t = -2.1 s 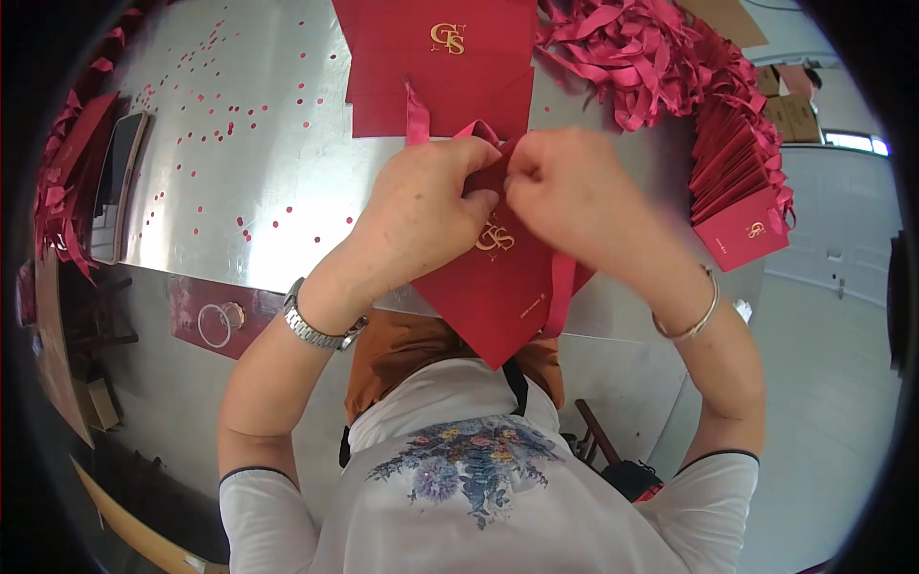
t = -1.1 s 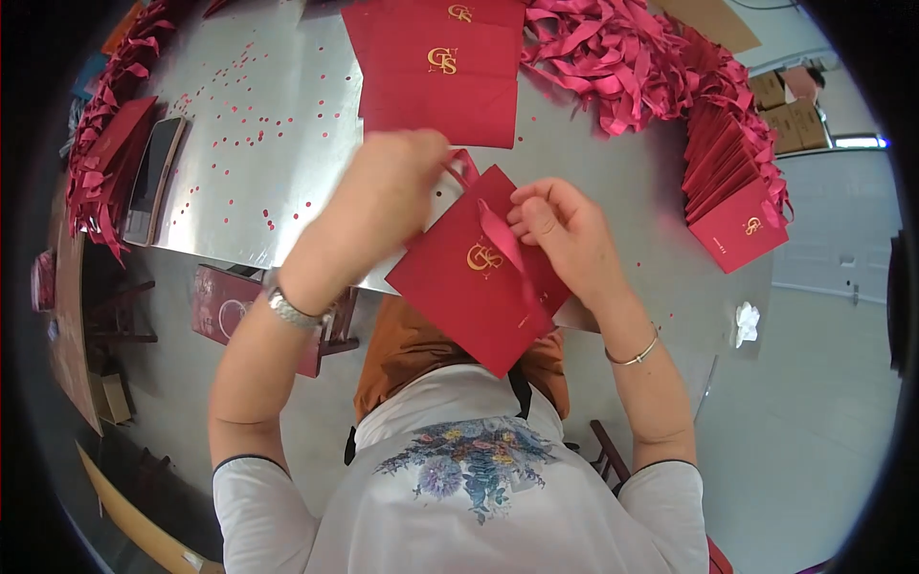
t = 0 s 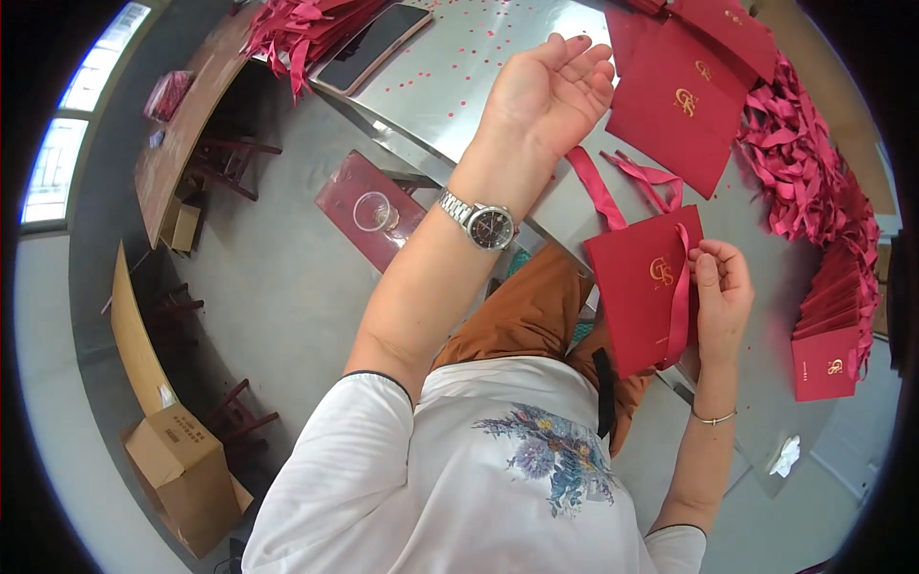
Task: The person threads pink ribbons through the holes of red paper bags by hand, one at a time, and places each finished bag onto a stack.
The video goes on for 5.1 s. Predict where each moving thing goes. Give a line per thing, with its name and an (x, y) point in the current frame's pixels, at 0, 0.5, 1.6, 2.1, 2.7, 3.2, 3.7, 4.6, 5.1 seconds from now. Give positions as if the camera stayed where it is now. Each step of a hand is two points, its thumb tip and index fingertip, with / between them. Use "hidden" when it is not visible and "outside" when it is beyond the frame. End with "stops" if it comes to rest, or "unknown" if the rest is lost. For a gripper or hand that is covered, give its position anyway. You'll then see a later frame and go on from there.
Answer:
red paper bag with gold logo: (645, 287) (647, 287) (657, 250) (669, 256) (669, 256) (653, 258) (656, 258) (655, 254) (651, 251)
pink satin ribbon: (681, 294) (682, 296) (647, 267) (667, 268) (696, 269) (687, 230) (688, 229) (684, 212) (681, 214)
left hand: (555, 40)/(585, 47) (558, 46)/(589, 52) (617, 207)/(613, 175) (629, 365)/(664, 356) (631, 282)/(654, 255) (604, 221)/(605, 197) (599, 226)/(600, 211) (595, 218)/(599, 206) (594, 211)/(598, 200)
right hand: (701, 253)/(699, 244) (697, 251)/(698, 242) (627, 360)/(639, 338) (639, 389)/(628, 386) (688, 350)/(702, 331) (636, 246)/(642, 238) (627, 238)/(632, 237) (632, 226)/(637, 223) (624, 228)/(629, 229)

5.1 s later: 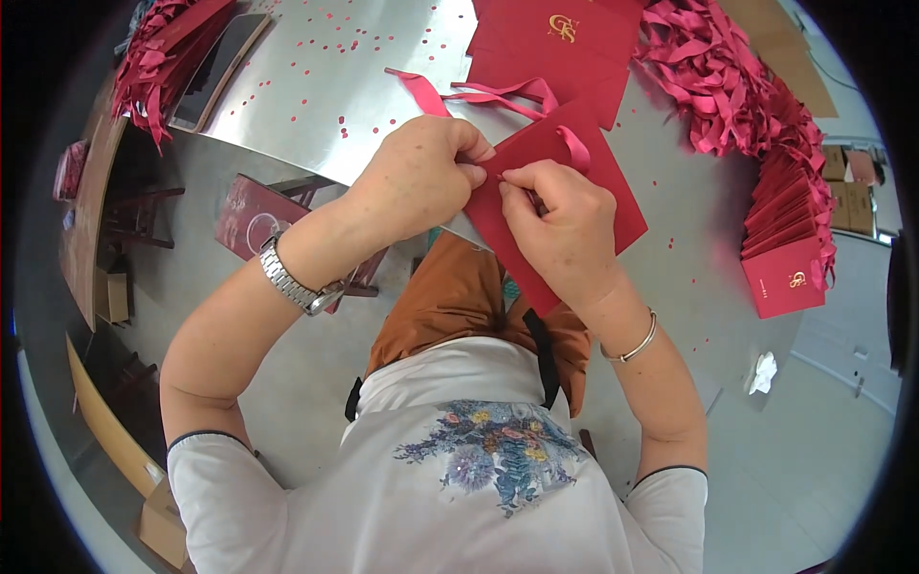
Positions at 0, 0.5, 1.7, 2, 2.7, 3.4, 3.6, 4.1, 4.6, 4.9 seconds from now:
red paper bag with gold logo: (551, 202) (552, 198) (556, 188) (559, 185) (563, 180) (560, 189) (558, 190) (555, 188) stops
pink satin ribbon: (577, 154) (575, 139) (564, 125) (573, 120) (574, 160) (562, 200) (554, 183) (466, 155) stops
left hand: (472, 175)/(477, 161) (467, 168)/(474, 162) (467, 161)/(471, 159) (484, 154)/(497, 148) (473, 159)/(484, 152) (472, 163)/(481, 158) (466, 164)/(473, 160) (351, 92)/(351, 93) (343, 70)/(362, 32) (491, 195)/(496, 129)
right hand: (510, 187)/(517, 186) (509, 171)/(513, 151) (489, 171)/(504, 161) (503, 172)/(526, 162) (559, 247)/(555, 222) (619, 153)/(633, 158) (622, 183)/(614, 174) (568, 210)/(587, 190) (565, 212)/(584, 198) (564, 206)/(580, 191)

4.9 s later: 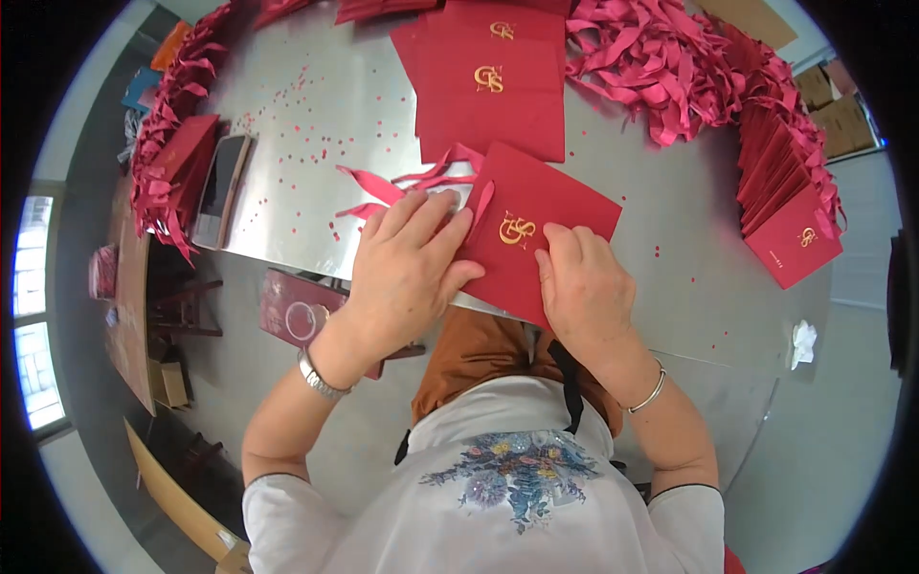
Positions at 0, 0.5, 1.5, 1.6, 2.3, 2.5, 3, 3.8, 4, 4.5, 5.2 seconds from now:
red paper bag with gold logo: (531, 234) (526, 235) (753, 217) (756, 219) (792, 254) stops
pink satin ribbon: (478, 205) (430, 248) (785, 200) (787, 202) (821, 236) stops
red paper bag with gold logo: (490, 105) (490, 105) (490, 105) (490, 105) (497, 151) (515, 243) (516, 246) (531, 282) (534, 281) (536, 291) (537, 294)
pink satin ribbon: hidden hidden hidden hidden (675, 126) (655, 162) (679, 215) (664, 224) (665, 224) (658, 204) (664, 228)
left hand: (471, 266)/(458, 207) (479, 333)/(467, 309) (523, 340)/(532, 313) (526, 340)/(536, 314) (456, 162)/(437, 137) (468, 264)/(454, 225) (516, 201)/(521, 168) (538, 232)/(541, 212) (540, 233)/(544, 214) (536, 227)/(546, 203) (543, 231)/(554, 228)
right hand: (542, 255)/(551, 238) (563, 225)/(582, 184) (781, 269)/(789, 264) (786, 273)/(792, 269) (677, 171)/(665, 149) (664, 208)/(658, 195) (664, 278)/(673, 256) (570, 226)/(576, 225) (566, 222)/(575, 225) (561, 215)/(566, 192) (549, 246)/(570, 228)

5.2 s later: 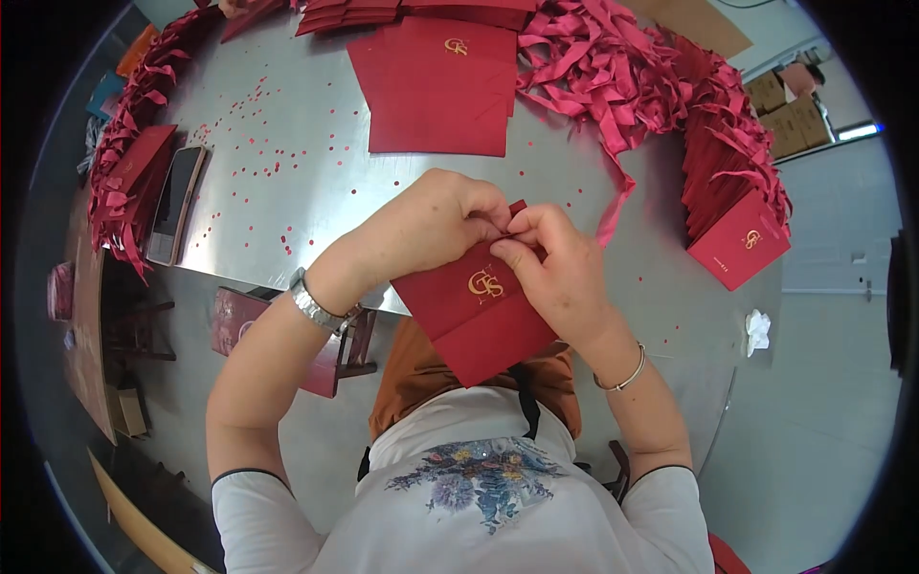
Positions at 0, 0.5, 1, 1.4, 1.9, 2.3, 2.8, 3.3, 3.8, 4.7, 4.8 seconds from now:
red paper bag with gold logo: (485, 293) (494, 307) (498, 295) (485, 287) (490, 287) (487, 288) (477, 300) (467, 297) (466, 296) (470, 301) (470, 292)
pink satin ribbon: (609, 221) (605, 247) (548, 259) (535, 246) (530, 238) (513, 236) (487, 239) (487, 243) (482, 239) (487, 241) (495, 239)
left hand: (489, 231)/(500, 227) (433, 222)/(436, 199) (433, 265)/(427, 248) (419, 264)/(411, 247) (425, 259)/(416, 246) (423, 262)/(419, 252) (408, 282)/(417, 259) (408, 284)/(409, 268) (409, 279)/(411, 266) (409, 270)/(414, 264) (408, 266)/(414, 258)
right hand: (495, 244)/(516, 226) (511, 261)/(522, 228) (607, 226)/(604, 211) (614, 222)/(620, 224) (591, 209)/(597, 207) (536, 242)/(536, 233) (453, 275)/(458, 269) (447, 288)/(446, 280) (441, 285)/(441, 279) (435, 280)/(440, 282) (436, 284)/(442, 290)

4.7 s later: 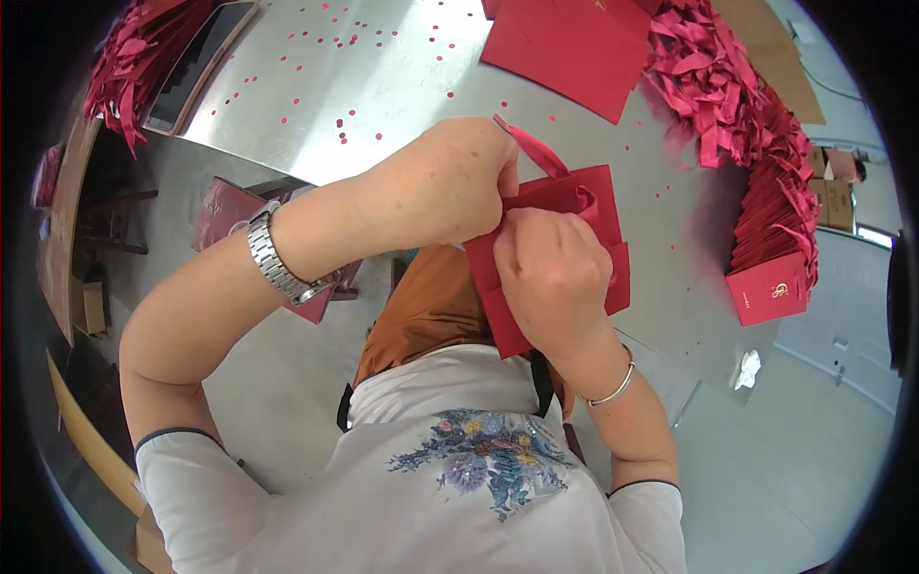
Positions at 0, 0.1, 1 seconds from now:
red paper bag with gold logo: (546, 260) (549, 251) (560, 245)
pink satin ribbon: (586, 204) (592, 204) (609, 211)
left hand: (484, 205)/(488, 199) (486, 200)/(492, 193) (477, 187)/(494, 180)
right hand: (510, 225)/(520, 230) (509, 230)/(518, 239) (516, 206)/(522, 206)

